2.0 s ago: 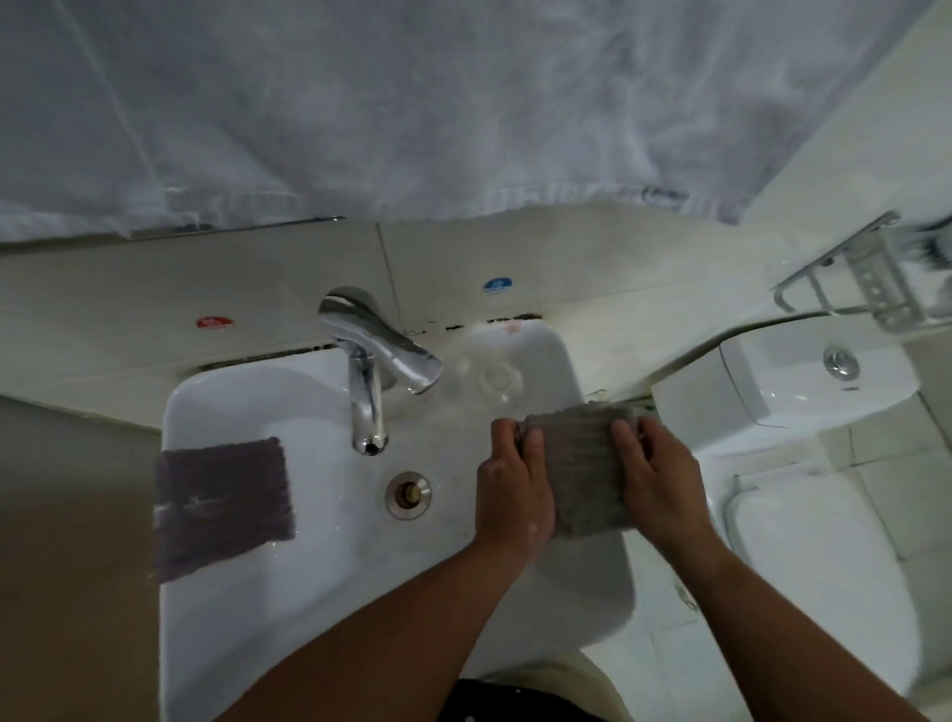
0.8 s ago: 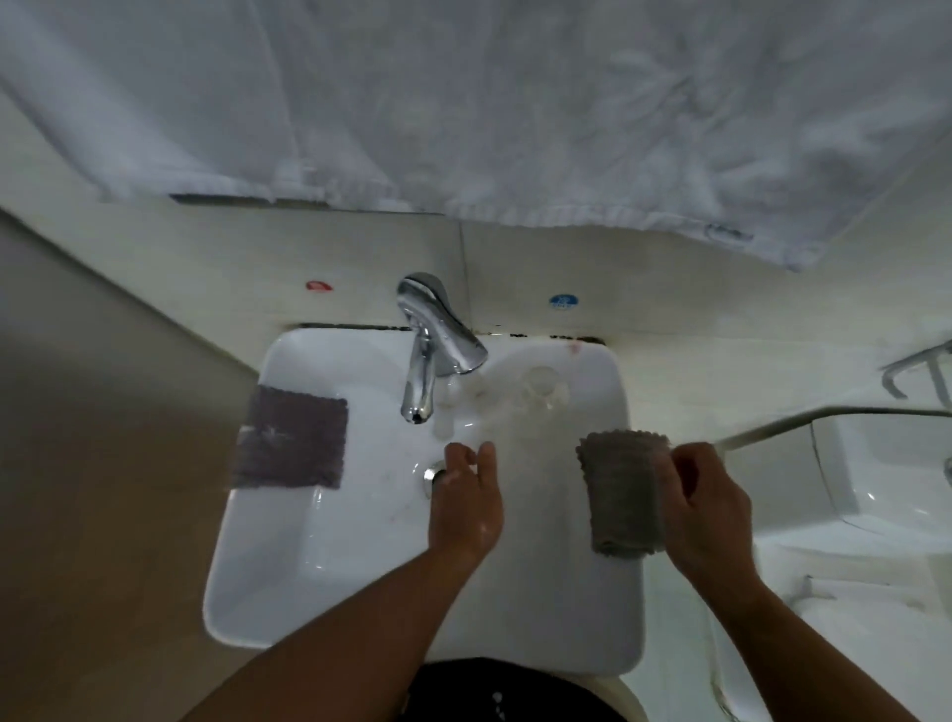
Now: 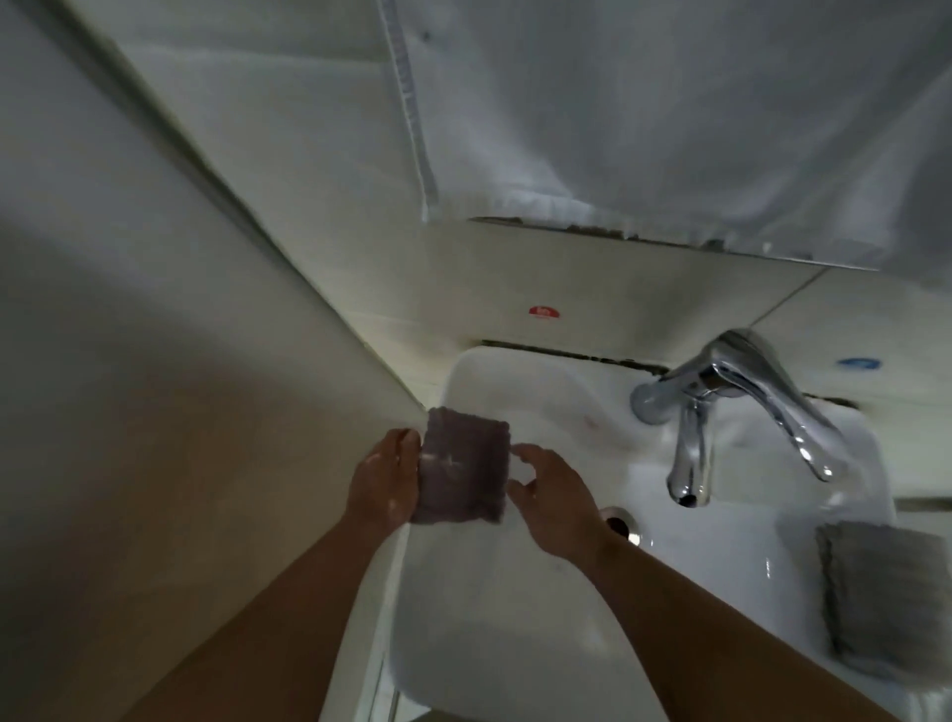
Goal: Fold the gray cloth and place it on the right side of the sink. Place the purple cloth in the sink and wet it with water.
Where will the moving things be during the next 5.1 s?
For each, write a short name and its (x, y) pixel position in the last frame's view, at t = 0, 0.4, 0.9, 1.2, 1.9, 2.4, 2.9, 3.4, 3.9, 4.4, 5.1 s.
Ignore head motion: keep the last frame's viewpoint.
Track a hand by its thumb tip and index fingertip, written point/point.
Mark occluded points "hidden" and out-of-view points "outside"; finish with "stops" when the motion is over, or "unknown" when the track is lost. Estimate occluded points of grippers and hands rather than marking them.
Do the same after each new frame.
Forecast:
purple ribbed cloth: (461, 467) (457, 473) (490, 517) (578, 563) (605, 543) (602, 541) (600, 541) (595, 543) (649, 596) (619, 538) (597, 564)
chrome faucet lever: (776, 399) (776, 399) (776, 399) (776, 399) (776, 399) (765, 394) (754, 376) (734, 370) stops
left hand: (416, 432)/(420, 446) (417, 432)/(430, 457) (429, 463)/(423, 498) (523, 516)/(519, 544) (530, 565)/(545, 509) (530, 560)/(541, 499) (532, 560)/(540, 499) (535, 574)/(536, 501) (584, 614)/(587, 535) (553, 556)/(556, 484) (531, 585)/(528, 508)
right hand: (507, 480)/(510, 449) (476, 478)/(481, 455) (546, 529)/(564, 533) (647, 559)/(644, 562) (703, 601)/(704, 540) (782, 501)/(789, 481) (794, 485)/(818, 459) (655, 585)/(670, 521) (717, 651)/(734, 573) (683, 592)/(705, 516) (656, 609)/(684, 538)

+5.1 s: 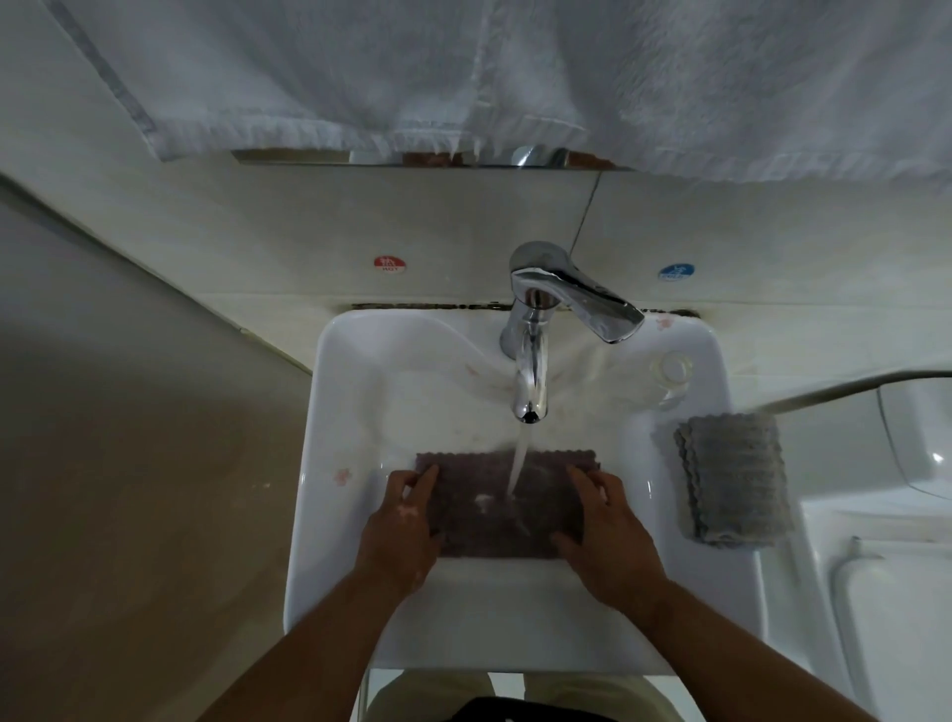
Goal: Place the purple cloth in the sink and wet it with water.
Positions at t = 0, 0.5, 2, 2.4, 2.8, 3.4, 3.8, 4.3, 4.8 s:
clear detergent bottle: (649, 381) hidden (636, 389) (609, 466) (550, 520) (566, 537) (564, 538) (570, 529) (636, 397)
right hand: (551, 531)/(572, 462) (562, 405)/(610, 304) (590, 404)/(627, 383) (585, 501)/(602, 463) (579, 557)/(579, 520) (597, 576)/(599, 529) (596, 580)/(598, 529) (589, 579)/(590, 531) (592, 422)/(625, 395)

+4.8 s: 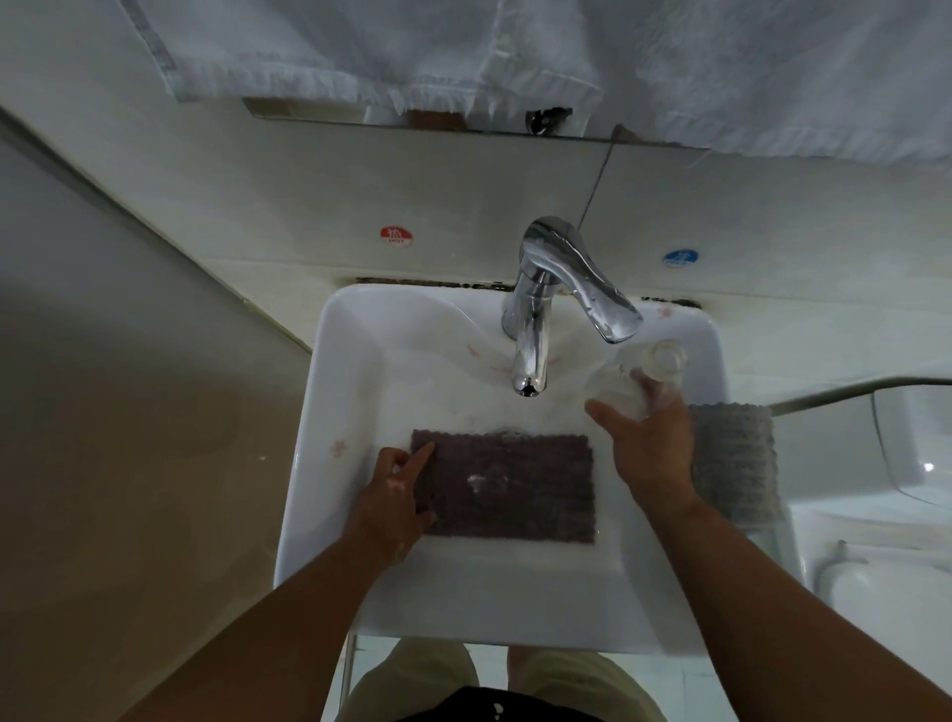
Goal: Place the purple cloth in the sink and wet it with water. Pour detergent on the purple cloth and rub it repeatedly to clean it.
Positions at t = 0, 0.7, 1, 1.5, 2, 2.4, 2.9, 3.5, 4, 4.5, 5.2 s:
purple ribbed cloth: (504, 487) (502, 485) (503, 494) (517, 492) (532, 474) (533, 472) (546, 496) hidden hidden hidden hidden
left hand: (435, 512)/(426, 441) (440, 486)/(427, 432) (443, 491)/(438, 478) (473, 480)/(488, 470) (522, 441)/(533, 455) (518, 433)/(538, 458) (536, 441)/(559, 467) (508, 430)/(527, 456) (554, 435)/(563, 463) (528, 436)/(537, 446) (524, 425)/(535, 443)
right hand: (589, 405)/(623, 380) (565, 482)/(576, 435) (554, 500)/(563, 472) (556, 492)/(540, 475) (538, 435)/(537, 455) (525, 433)/(521, 444) (552, 421)/(535, 446) (530, 433)/(523, 459) (572, 415)/(549, 438) (545, 444)/(536, 474) (542, 435)/(529, 466)

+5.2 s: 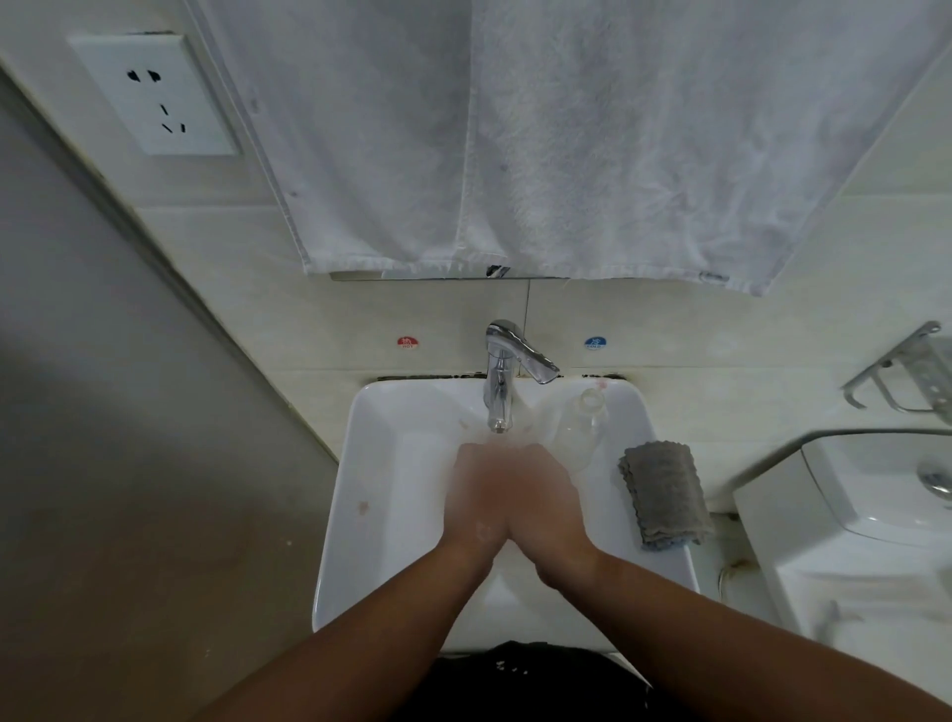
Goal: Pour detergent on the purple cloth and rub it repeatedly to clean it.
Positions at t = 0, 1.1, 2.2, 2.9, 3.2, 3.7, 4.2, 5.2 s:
purple ribbed cloth: hidden hidden (499, 477) (502, 472) (498, 476) (522, 465) (502, 475) (504, 489)
left hand: (497, 445)/(507, 460) (475, 440)/(488, 453) (482, 439)/(493, 452) (485, 435)/(495, 449) (479, 439)/(490, 446) (510, 437)/(523, 457) (494, 436)/(501, 446) (494, 456)/(500, 474)
right hand: (507, 445)/(502, 470) (487, 444)/(487, 466) (498, 432)/(493, 463) (493, 431)/(493, 451) (496, 443)/(493, 467) (528, 409)/(518, 431) (507, 441)/(502, 460) (505, 453)/(504, 477)

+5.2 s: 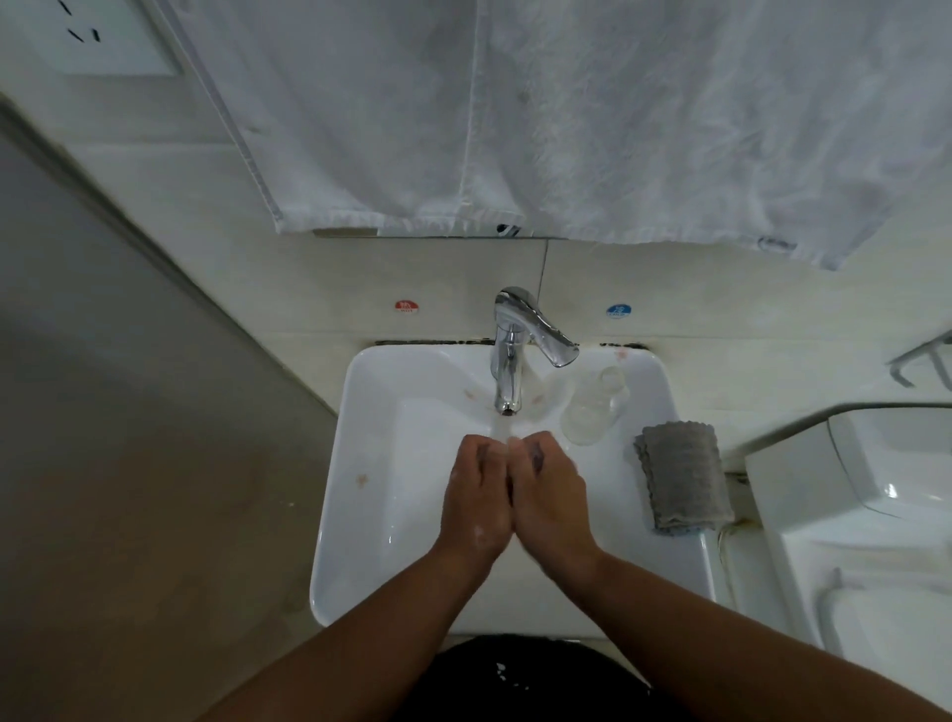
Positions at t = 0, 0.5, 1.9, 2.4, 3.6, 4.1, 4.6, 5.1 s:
purple ribbed cloth: (510, 479) (507, 472) (519, 473) (517, 473) (489, 477) (502, 484) (515, 491) (495, 472)
left hand: (500, 442)/(506, 462) (494, 434)/(506, 456) (510, 442)/(514, 463) (506, 448)/(512, 473) (483, 444)/(488, 462) (488, 445)/(498, 467) (502, 446)/(508, 471) (477, 435)/(485, 452)
right hand: (513, 440)/(511, 465) (505, 439)/(508, 462) (508, 446)/(513, 470) (522, 416)/(518, 445) (492, 440)/(492, 471) (493, 431)/(497, 458) (517, 420)/(511, 448) (489, 446)/(487, 456)

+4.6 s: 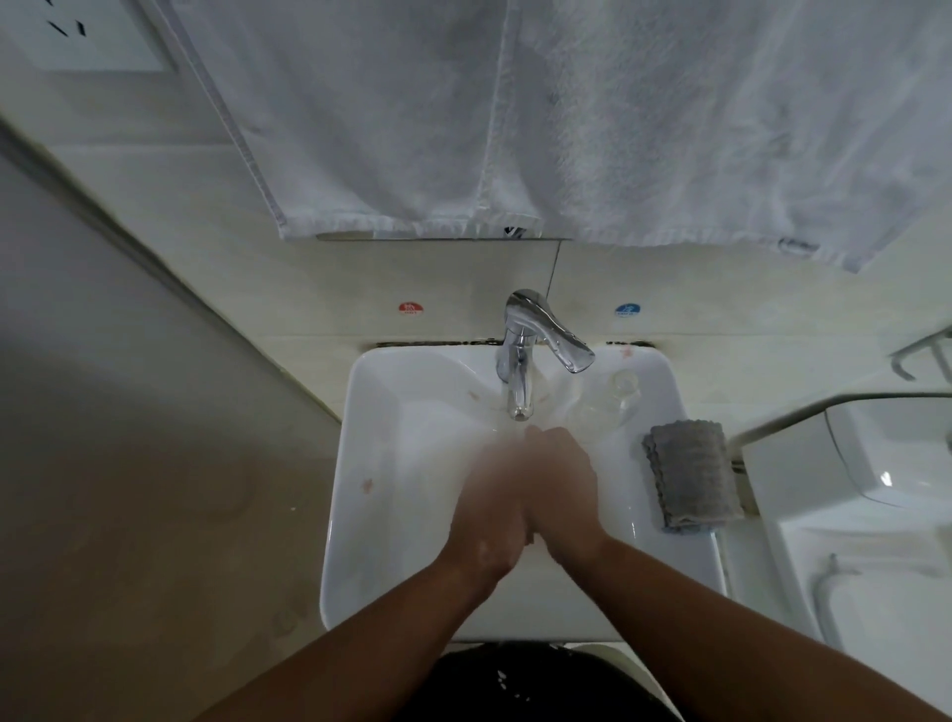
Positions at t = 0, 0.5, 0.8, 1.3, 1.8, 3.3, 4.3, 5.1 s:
purple ribbed cloth: (530, 499) (508, 479) (508, 479) (507, 485) (514, 487) (514, 525) (498, 513) (513, 507)
left hand: (515, 453)/(523, 478) (489, 441)/(497, 458) (492, 443)/(505, 458) (491, 456)/(503, 473) (461, 451)/(472, 469) (505, 450)/(514, 475) (493, 454)/(499, 474) (495, 459)/(517, 481)
right hand: (529, 426)/(524, 454) (503, 453)/(500, 464) (508, 440)/(505, 462) (494, 459)/(501, 483) (557, 432)/(550, 465) (512, 443)/(513, 482) (501, 468)/(498, 493) (500, 470)/(509, 473)

